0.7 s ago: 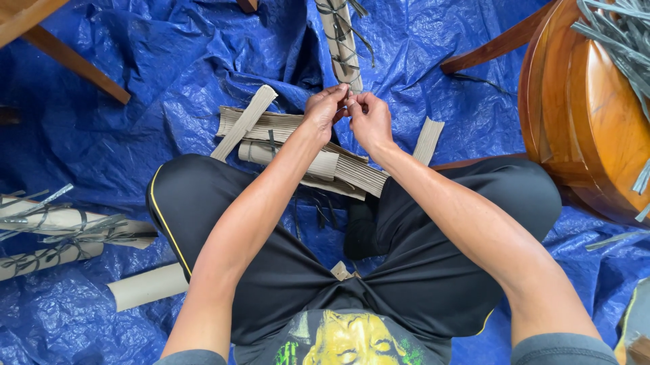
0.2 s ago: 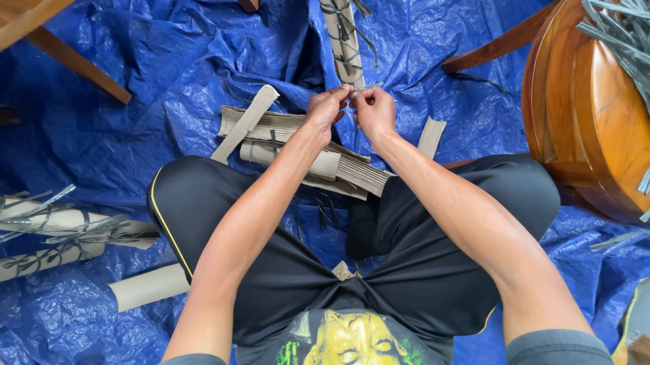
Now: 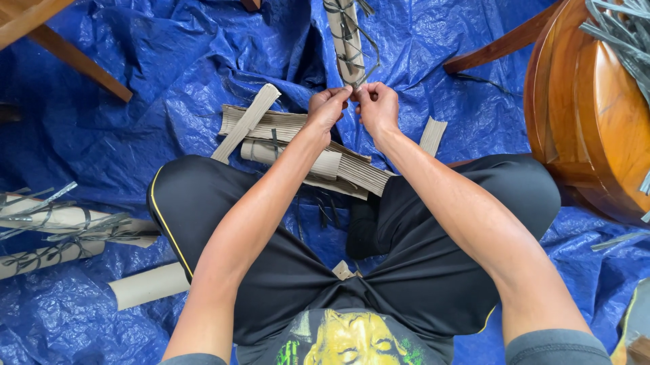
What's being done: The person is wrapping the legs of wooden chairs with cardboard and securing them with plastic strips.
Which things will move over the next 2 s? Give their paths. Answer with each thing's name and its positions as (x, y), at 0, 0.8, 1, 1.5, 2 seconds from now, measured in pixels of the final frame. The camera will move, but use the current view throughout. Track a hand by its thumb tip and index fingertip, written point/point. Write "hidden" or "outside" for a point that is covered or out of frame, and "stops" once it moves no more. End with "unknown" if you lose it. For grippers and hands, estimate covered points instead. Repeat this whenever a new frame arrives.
left hand: (350, 86)/(351, 93) (352, 87)/(347, 87) (350, 83)/(344, 83) (331, 78)/(327, 77) (235, 148)/(216, 133)
right hand: (359, 87)/(357, 92) (361, 80)/(357, 88) (367, 80)/(364, 90) (384, 63)/(396, 63) (343, 93)/(345, 93)

